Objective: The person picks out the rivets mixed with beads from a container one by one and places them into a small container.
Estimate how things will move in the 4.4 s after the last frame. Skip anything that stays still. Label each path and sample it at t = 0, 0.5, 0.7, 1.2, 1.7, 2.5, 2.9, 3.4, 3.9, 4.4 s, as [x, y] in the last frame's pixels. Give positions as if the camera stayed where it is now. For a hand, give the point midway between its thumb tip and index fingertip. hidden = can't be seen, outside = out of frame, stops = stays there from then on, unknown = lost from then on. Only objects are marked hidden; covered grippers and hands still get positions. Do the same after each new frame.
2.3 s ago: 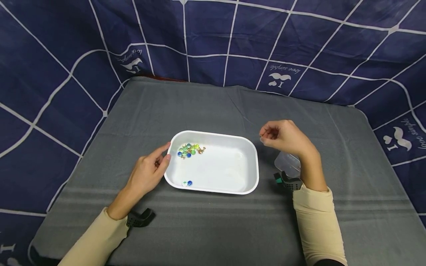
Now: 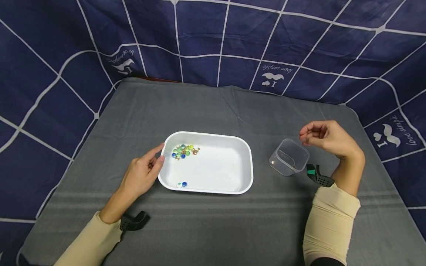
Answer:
right hand: [303, 138] [303, 137] [304, 135] [300, 129] [277, 128] [258, 130] [249, 130] [235, 129] [217, 129] [201, 136]

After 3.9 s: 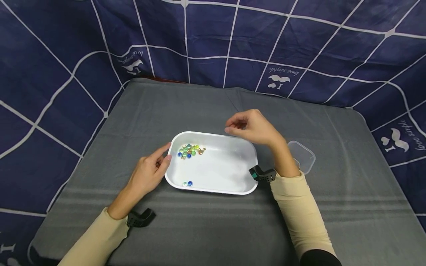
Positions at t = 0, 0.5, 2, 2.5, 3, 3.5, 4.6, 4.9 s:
right hand: [224, 130] [208, 137] [202, 155] [201, 156] [202, 157] [203, 156] [211, 157] [211, 158]

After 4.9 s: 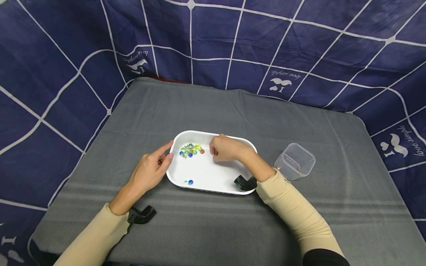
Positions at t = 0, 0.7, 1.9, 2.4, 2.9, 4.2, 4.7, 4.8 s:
small brass rivet: hidden [213, 151] [222, 149] [231, 146] [239, 142] [267, 137] [277, 139] [279, 139]
right hand: [213, 158] [213, 158] [222, 152] [232, 148] [239, 145] [266, 140] [277, 142] [279, 142]

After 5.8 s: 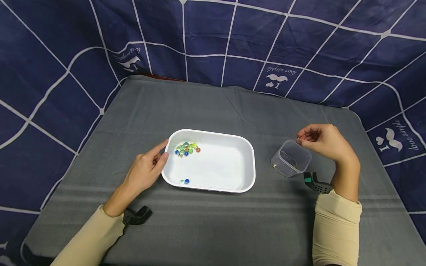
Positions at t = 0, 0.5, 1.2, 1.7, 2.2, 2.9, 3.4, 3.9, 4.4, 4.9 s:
right hand: [300, 141] [300, 141] [298, 140] [291, 140] [279, 139] [266, 141] [257, 143] [248, 145] [243, 144] [239, 142]

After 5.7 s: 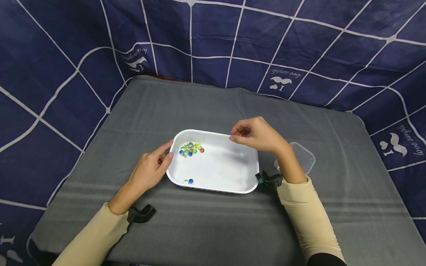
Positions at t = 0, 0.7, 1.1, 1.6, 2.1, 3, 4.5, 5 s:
right hand: [230, 139] [219, 136] [212, 133] [201, 135] [199, 139] [198, 150] [194, 155] [193, 155]

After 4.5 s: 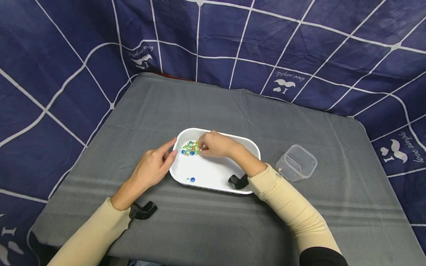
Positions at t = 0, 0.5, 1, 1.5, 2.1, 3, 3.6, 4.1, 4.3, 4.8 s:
small brass rivet: hidden hidden hidden hidden [200, 145] [208, 144] [217, 143] [231, 142] [236, 141] [246, 139]
right hand: [198, 154] [196, 154] [197, 154] [196, 151] [198, 148] [206, 147] [214, 146] [229, 144] [235, 144] [244, 142]

